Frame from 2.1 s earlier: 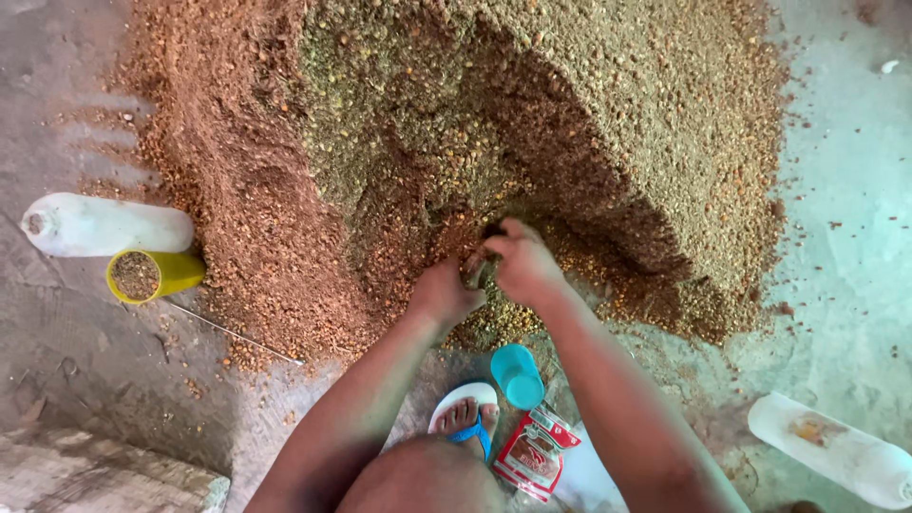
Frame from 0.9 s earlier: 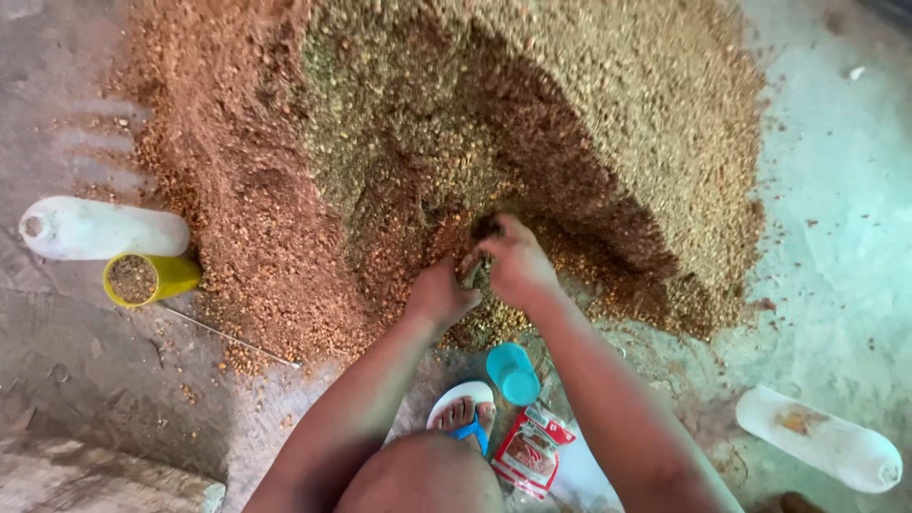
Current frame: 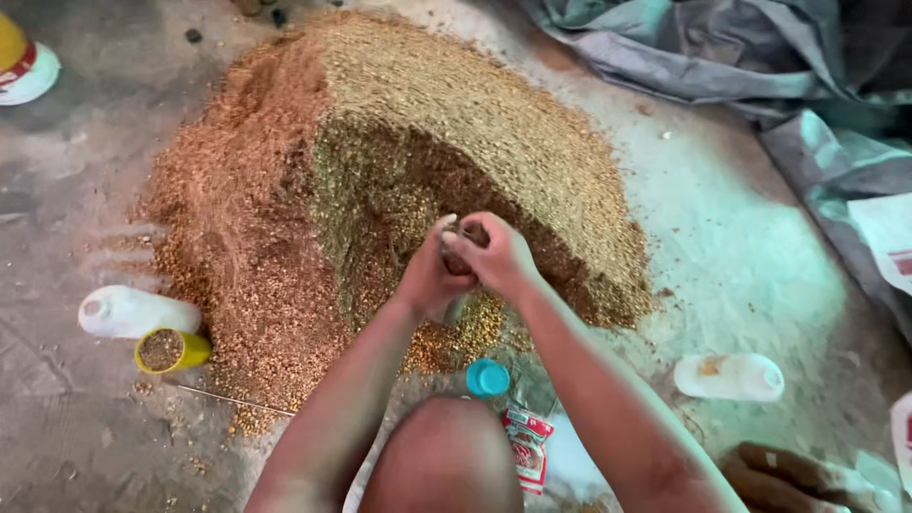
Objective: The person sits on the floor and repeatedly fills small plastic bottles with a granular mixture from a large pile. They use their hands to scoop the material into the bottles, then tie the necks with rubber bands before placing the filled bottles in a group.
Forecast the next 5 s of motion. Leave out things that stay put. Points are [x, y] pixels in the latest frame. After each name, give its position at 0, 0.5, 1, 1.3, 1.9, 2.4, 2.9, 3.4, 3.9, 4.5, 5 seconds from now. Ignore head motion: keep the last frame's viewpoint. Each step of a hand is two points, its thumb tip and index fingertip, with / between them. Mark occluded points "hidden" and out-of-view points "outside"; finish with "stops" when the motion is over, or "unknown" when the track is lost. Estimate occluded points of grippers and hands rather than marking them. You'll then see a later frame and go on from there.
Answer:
glass bottle filled with grain mixture: [459, 264] [508, 254] [670, 353] [728, 481] [684, 490] [687, 491] [696, 493] [719, 483] [691, 446] [661, 434] [677, 445]
left hand: [488, 282]/[460, 218] [455, 207]/[449, 181] [678, 399]/[685, 371] outside/[760, 501] [707, 504]/[735, 510] [692, 501]/[721, 494] [705, 511]/[742, 507] outside/[801, 507] [713, 492]/[723, 436] [630, 428]/[630, 410] [584, 434]/[582, 418]
right hand: [446, 243]/[459, 229] [527, 243]/[541, 223] [694, 369]/[711, 348] [750, 499]/[769, 490] [710, 510]/[730, 498] [712, 496]/[729, 490] [723, 500]/[735, 496] outside [718, 464]/[739, 454] [687, 446]/[703, 445] [601, 459]/[584, 456]

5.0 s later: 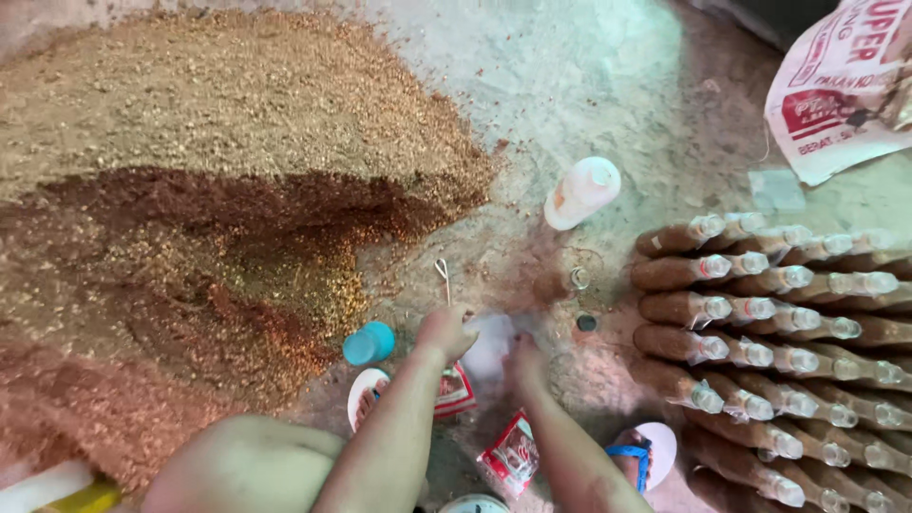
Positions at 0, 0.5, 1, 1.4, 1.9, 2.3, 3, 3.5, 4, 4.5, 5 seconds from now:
glass bottle filled with grain mixture: [556, 282] [556, 282] [556, 282] [556, 282] [556, 282] [570, 288] [566, 289] [540, 271] [536, 299] [520, 322] [523, 326]
small clear plastic square: hidden [509, 345] [523, 347] [576, 277] [602, 275] [577, 282] [576, 286] [543, 242] [537, 264] [523, 290] [517, 290]
yellow rubber band: hidden hidden hidden hidden hidden hidden hidden hidden hidden [554, 386] [528, 375]
left hand: [475, 330]/[474, 314] [495, 358]/[507, 329] [516, 358]/[515, 347] [559, 275]/[550, 247] [606, 274]/[603, 273] [599, 291]/[599, 277] [598, 289]/[591, 287] [562, 247]/[550, 244] [558, 278]/[542, 283] [545, 309]/[517, 323] [555, 321]/[540, 319]
right hand: [528, 328]/[516, 334] [518, 355]/[514, 347] [535, 348]/[534, 347] [603, 271]/[592, 279] [597, 280]/[588, 279] [594, 282]/[586, 280] [584, 287]/[576, 294] [550, 398]/[557, 405] [547, 401]/[542, 402] [553, 390]/[555, 402] [534, 354]/[522, 364]

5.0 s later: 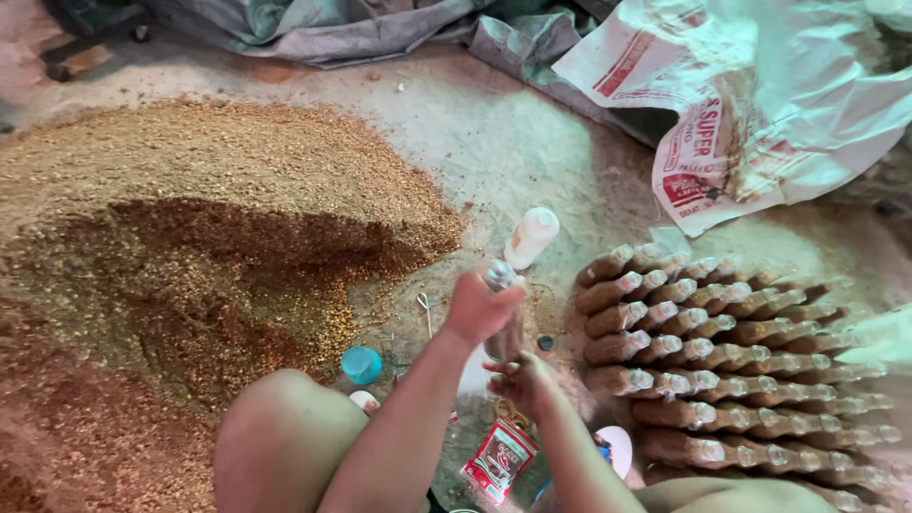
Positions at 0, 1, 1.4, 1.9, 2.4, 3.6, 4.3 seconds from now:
glass bottle filled with grain mixture: [502, 313] [526, 313] [543, 323] [522, 324] [508, 315] [557, 333] [515, 337]
small clear plastic square: [499, 275] [534, 303] [552, 318] [524, 285] [509, 272] [562, 329] [523, 292]
yellow rubber band: [504, 375] [574, 306] [541, 317] [568, 297] [561, 298] [558, 331] [557, 317]
left hand: [527, 292]/[515, 298] [546, 316]/[513, 317] [555, 331]/[525, 330] [547, 312]/[536, 312] [537, 292]/[518, 306] [559, 343]/[535, 344] [546, 315]/[531, 315]
right hand: [508, 356]/[499, 366] [582, 291]/[575, 275] [547, 338]/[536, 300] [594, 309]/[596, 293] [666, 321]/[669, 317] [547, 350]/[551, 316] [636, 337]/[627, 344]

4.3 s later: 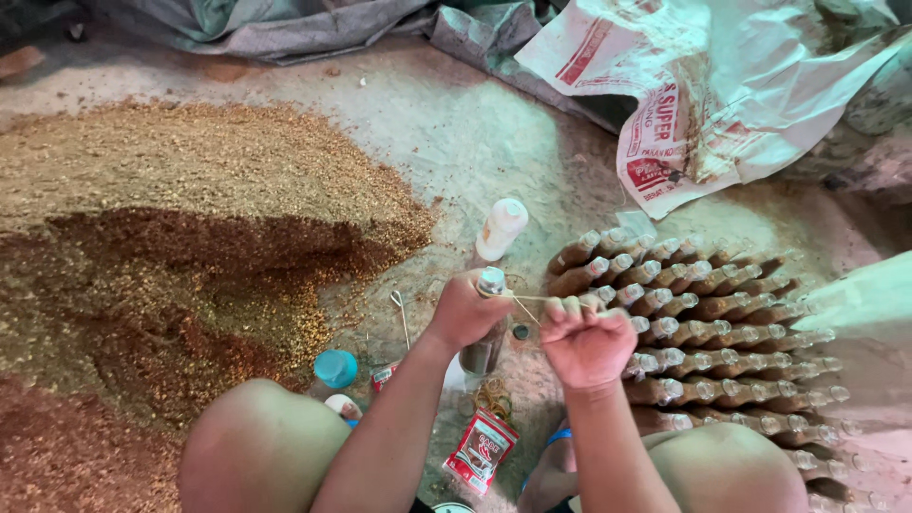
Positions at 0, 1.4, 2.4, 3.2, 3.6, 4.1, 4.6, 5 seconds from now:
glass bottle filled with grain mixture: [484, 326] [539, 315] [761, 288] [701, 308] [699, 308] hidden hidden hidden
glass bottle filled with grain mixture: hidden hidden hidden hidden [705, 338] [758, 293] [494, 278] [403, 269]
small clear plastic square: [490, 281] [543, 311] [770, 286] [706, 304] [709, 305] hidden hidden hidden
yellow rubber band: [524, 304] [539, 316] hidden hidden hidden hidden hidden hidden
left hand: [514, 303]/[499, 304] [547, 326]/[529, 326] [769, 296]/[778, 283] [705, 306]/[703, 305] [692, 300]/[705, 291] [615, 291]/[620, 280] [528, 297]/[494, 254] [443, 271]/[419, 245]
right hand: [601, 318]/[593, 325] [522, 328]/[526, 303] [753, 292]/[775, 280] [696, 310]/[700, 304] [702, 337]/[711, 334] [769, 290]/[779, 275] [535, 245]/[525, 215] [418, 238]/[381, 232]

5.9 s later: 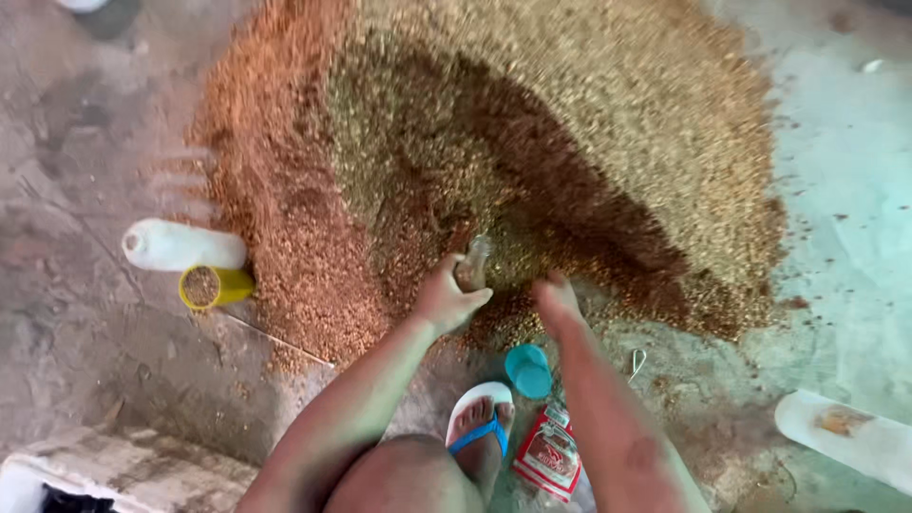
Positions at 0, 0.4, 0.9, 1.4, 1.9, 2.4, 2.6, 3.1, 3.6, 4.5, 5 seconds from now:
glass bottle filled with grain mixture: [469, 269] [469, 257] [471, 260] [468, 265] [470, 262] [465, 270] [469, 271] [474, 266] [475, 271] outside outside
left hand: [493, 292]/[468, 263] [478, 283]/[461, 258] [475, 285]/[459, 261] [474, 287]/[454, 262] [474, 290]/[453, 262] [476, 288]/[456, 263] [479, 291]/[457, 265] [478, 294]/[464, 267] [486, 294]/[470, 263] outside outside
right hand: [536, 287]/[540, 279] [512, 252]/[499, 208] [502, 246]/[489, 231] [523, 274]/[527, 272] [506, 264]/[490, 237] [522, 292]/[535, 278] [525, 289]/[525, 283] [500, 259]/[488, 249] [501, 264]/[493, 263] [796, 499]/[820, 483] outside

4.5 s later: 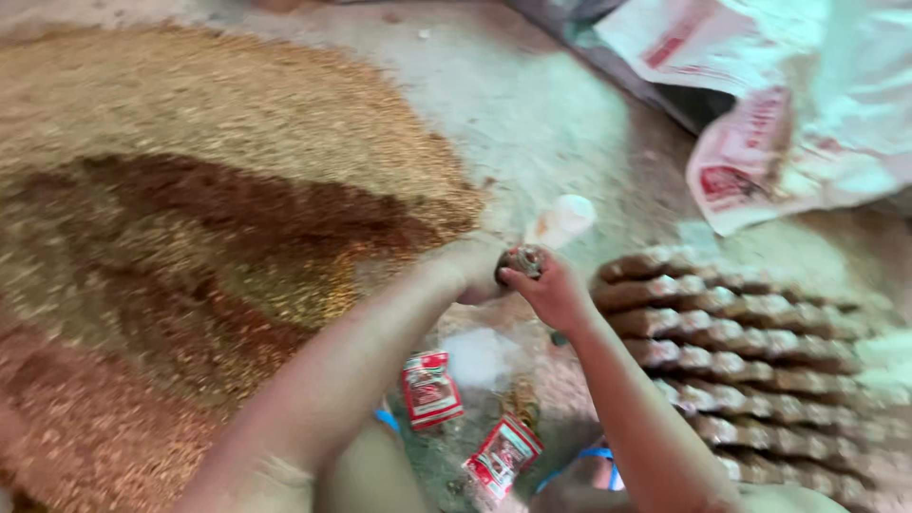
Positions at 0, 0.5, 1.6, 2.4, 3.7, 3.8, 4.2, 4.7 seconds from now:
glass bottle filled with grain mixture: [519, 265] [602, 329] [592, 335] [576, 331] [546, 305] stops
left hand: [510, 279]/[511, 276] [563, 338]/[566, 321] [575, 337]/[597, 320] [525, 319]/[526, 304] [505, 300]/[503, 291] [501, 307]/[500, 297] [483, 322]/[483, 316] [498, 355]/[501, 349]
right hand: [502, 269]/[511, 253] [595, 324]/[609, 316] [584, 332]/[600, 323] [580, 322]/[593, 315] [523, 332]/[528, 333] [499, 353]/[510, 358] [501, 360]/[500, 365] [511, 359]/[508, 357]

